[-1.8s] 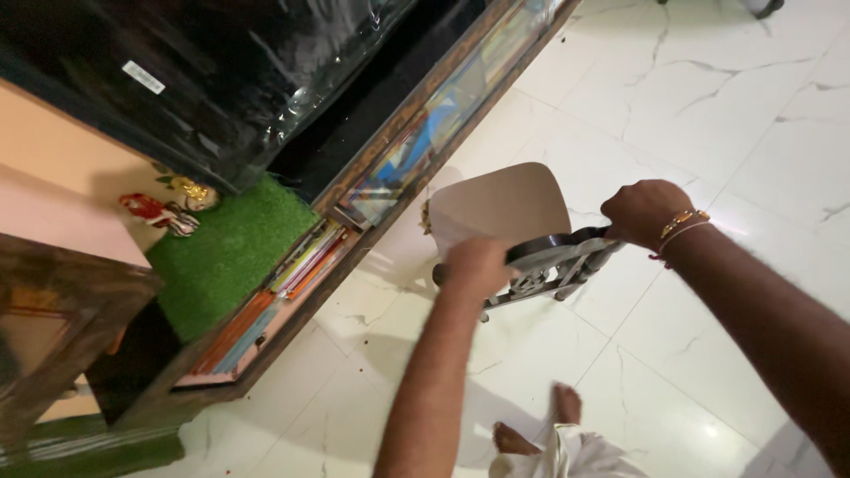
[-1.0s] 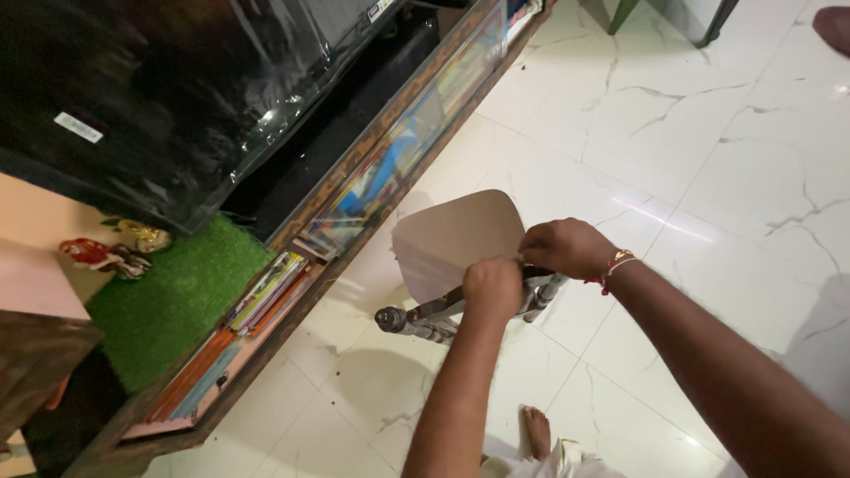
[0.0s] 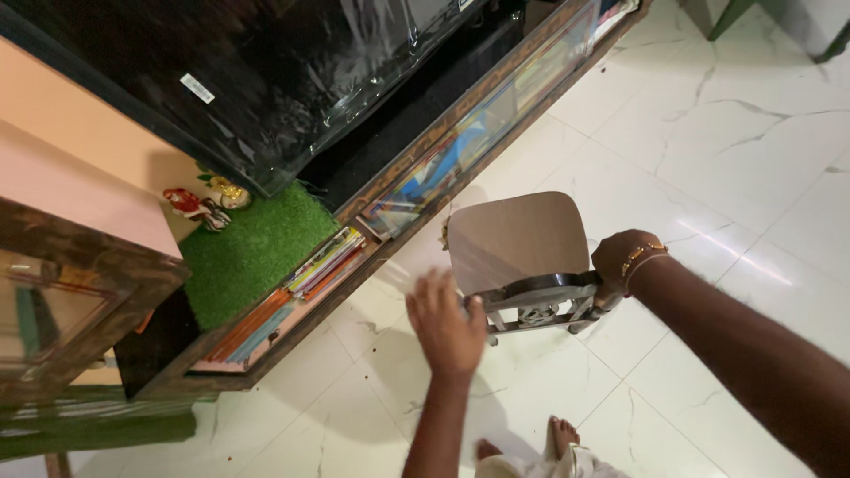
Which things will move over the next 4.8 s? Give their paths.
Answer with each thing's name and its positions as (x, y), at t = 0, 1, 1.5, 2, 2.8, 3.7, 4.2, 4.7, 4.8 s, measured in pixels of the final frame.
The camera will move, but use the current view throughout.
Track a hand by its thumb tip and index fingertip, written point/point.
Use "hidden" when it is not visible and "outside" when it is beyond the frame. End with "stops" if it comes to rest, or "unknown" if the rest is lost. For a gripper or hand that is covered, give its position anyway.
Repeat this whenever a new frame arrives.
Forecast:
dark wooden chair with brown seat: (523, 268) (520, 238) (508, 237) (505, 232) (519, 197) (487, 197) (475, 191) (477, 197) (479, 198)
left hand: (479, 299)/(458, 271) (464, 219)/(461, 219) (471, 225)/(474, 226) (473, 217)/(484, 211) (434, 159)/(446, 170) (443, 160)/(439, 178) (439, 167)/(440, 151) (434, 167)/(446, 163) (431, 163)/(445, 159)
right hand: (601, 310)/(624, 293) (585, 294)/(614, 285) (573, 279)/(587, 261) (490, 257)/(495, 253) (471, 221)/(481, 214) (454, 211)/(471, 207) (483, 226)/(498, 211) (475, 223)/(493, 216) (472, 222)/(488, 214)

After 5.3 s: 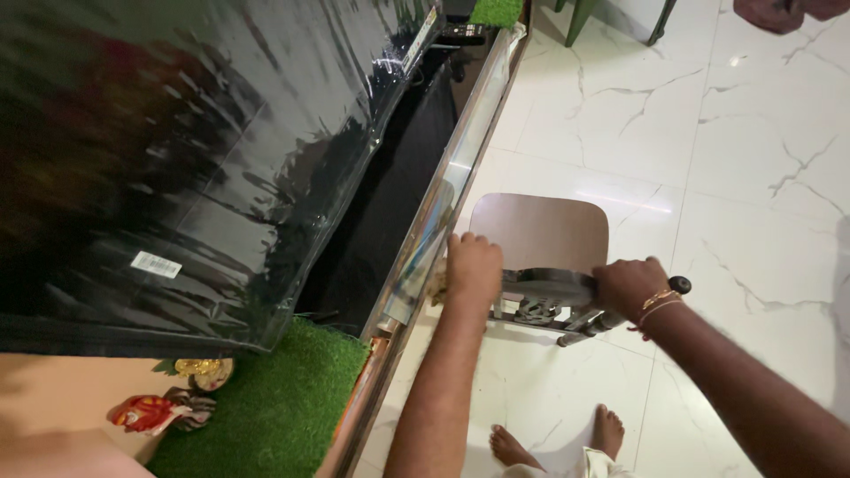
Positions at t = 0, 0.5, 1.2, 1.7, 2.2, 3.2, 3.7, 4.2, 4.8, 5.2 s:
dark wooden chair with brown seat: (542, 268) (547, 276) (557, 270) (579, 267) (578, 280) (609, 289) (615, 286) (625, 280) (632, 280) (650, 278)
left hand: (490, 257)/(491, 259) (529, 306)/(525, 280) (512, 262)/(501, 257) (520, 222)/(524, 233) (499, 253)/(501, 249) (671, 340)/(679, 328) (673, 327)/(672, 329) (685, 328)/(687, 331) (660, 323)/(665, 312) (632, 304)/(651, 279)
right hand: (582, 315)/(601, 293) (581, 311)/(591, 300) (577, 312)/(588, 298) (595, 304)/(605, 293) (561, 306)/(561, 267) (729, 304)/(721, 299) (726, 326)/(718, 317) (726, 326)/(721, 318) (729, 321)/(731, 322) (691, 324)/(696, 282)

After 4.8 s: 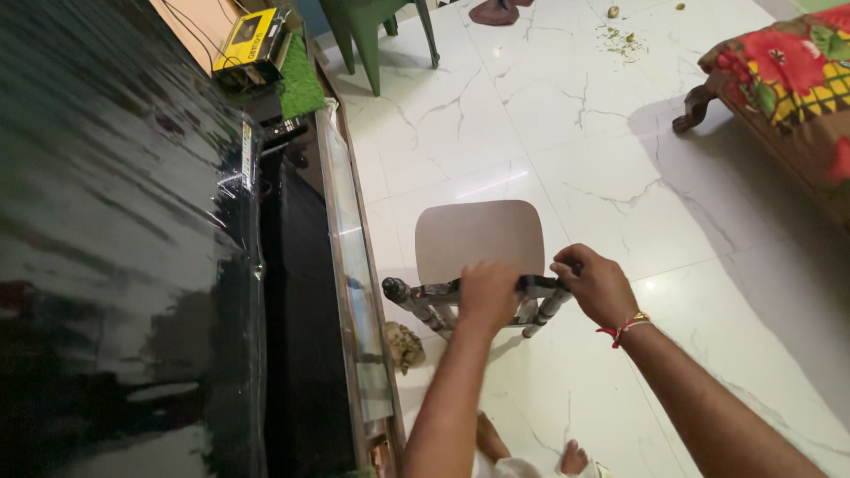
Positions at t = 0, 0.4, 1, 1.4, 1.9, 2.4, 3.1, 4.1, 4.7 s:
dark wooden chair with brown seat: (479, 272) (490, 264) (504, 263) (527, 253) (537, 256) (536, 254) (531, 264) (508, 264) (501, 250)
left hand: (519, 292)/(517, 282) (492, 291)/(490, 264) (491, 289)/(500, 269) (512, 270)/(520, 248) (480, 253)/(476, 244) (470, 237)/(476, 217) (549, 268)/(554, 259) (545, 303)/(546, 290) (571, 338)/(567, 310)
right hand: (554, 266)/(559, 264) (535, 282)/(519, 248) (544, 294)/(554, 285) (555, 281)/(561, 275) (549, 280)/(560, 276) (492, 274)/(488, 237) (592, 291)/(596, 284) (551, 292)/(550, 297) (577, 292)/(568, 315)

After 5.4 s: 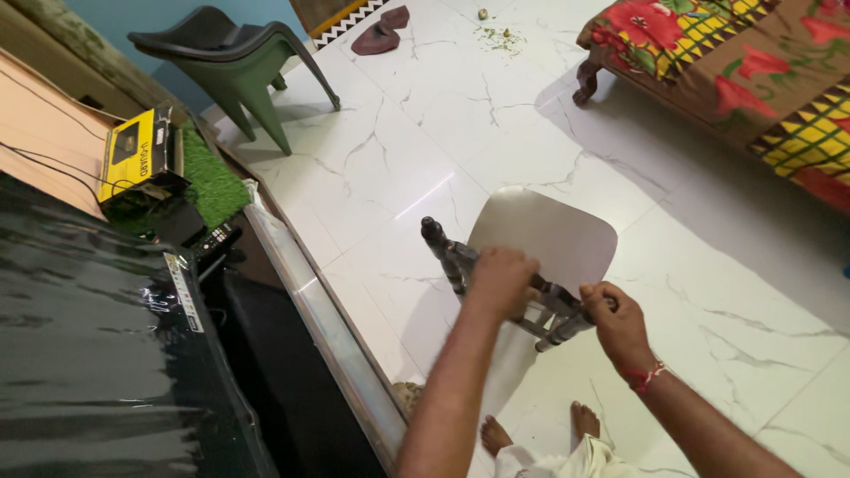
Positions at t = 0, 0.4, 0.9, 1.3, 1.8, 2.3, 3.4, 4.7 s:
dark wooden chair with brown seat: (534, 267) (527, 264) (521, 254) (523, 237) (522, 214) (512, 197) (512, 188) (514, 138)
left hand: (531, 292)/(528, 277) (514, 287)/(512, 253) (494, 257)/(493, 238) (455, 214)/(428, 193) (453, 193)/(447, 187) (462, 158)/(459, 149) (463, 169)/(464, 167) (504, 176)/(508, 163)
right hand: (585, 288)/(584, 309) (579, 290)/(584, 305) (544, 278)/(548, 266) (527, 262)/(531, 241) (506, 237)/(511, 227) (492, 214)/(504, 205) (469, 193)/(482, 188) (501, 176)/(513, 168)

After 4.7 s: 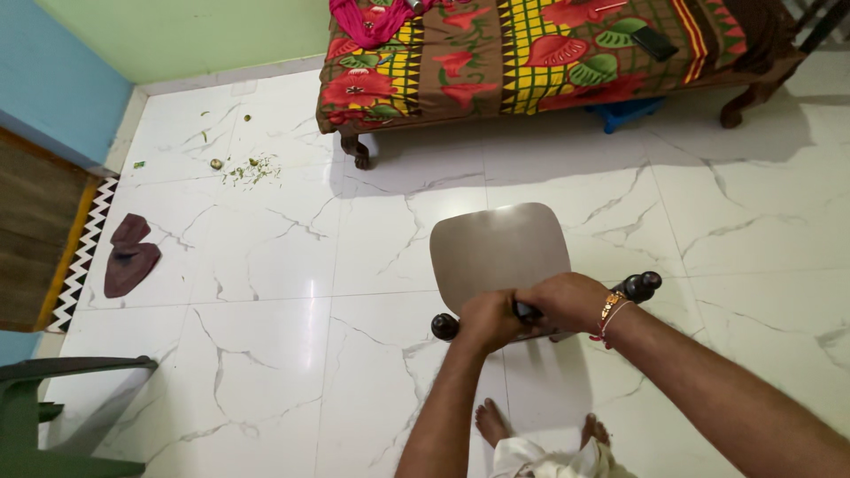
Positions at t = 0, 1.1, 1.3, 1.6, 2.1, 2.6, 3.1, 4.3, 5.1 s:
dark wooden chair with brown seat: (506, 281) (545, 257) (561, 250) (583, 242) (583, 244) (576, 250) (550, 257) (534, 247) (544, 297)
left hand: (543, 330)/(524, 309) (599, 282)/(602, 269) (610, 277)/(614, 270) (628, 277)/(638, 268) (640, 277)/(662, 262) (634, 273)/(640, 263) (557, 280)/(530, 253) (528, 279)/(513, 266) (479, 330)/(476, 312)
right hand: (534, 329)/(536, 310) (654, 251)/(648, 257) (663, 252)/(658, 257) (678, 251)/(670, 258) (680, 248)/(673, 254) (664, 258)/(661, 263) (612, 265)/(614, 267) (570, 279)/(572, 263) (573, 328)/(575, 310)

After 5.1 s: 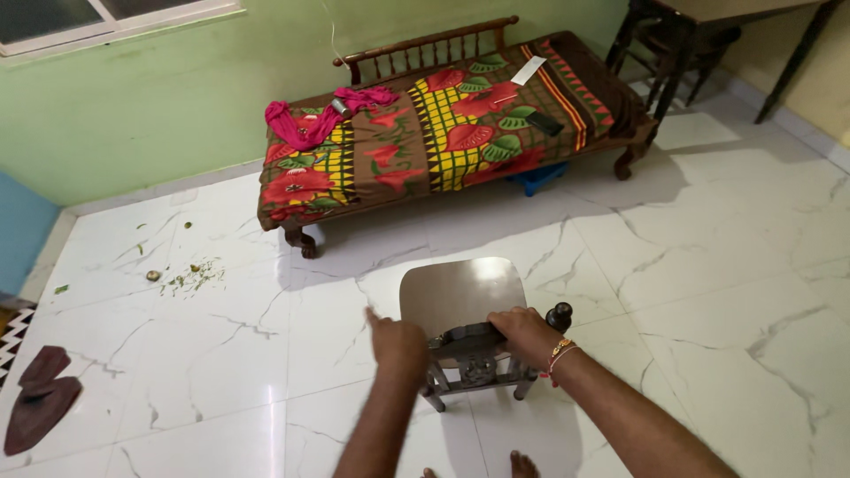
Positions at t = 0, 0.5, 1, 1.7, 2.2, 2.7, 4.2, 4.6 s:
dark wooden chair with brown seat: (467, 325) (483, 305) (481, 257) (477, 238) (476, 230) (431, 280) (419, 318) (428, 311)
left hand: (412, 374)/(406, 356) (424, 324)/(418, 320) (459, 287)/(457, 272) (509, 250)/(502, 247) (524, 263)/(515, 259) (480, 306)/(476, 300) (351, 298)/(355, 304) (375, 314)/(363, 305)
right hand: (499, 348)/(496, 331) (536, 304)/(541, 283) (540, 251)/(542, 249) (532, 200)/(530, 209) (546, 222)/(543, 230) (501, 252)/(502, 274) (434, 347)/(426, 331) (445, 357)/(445, 317)

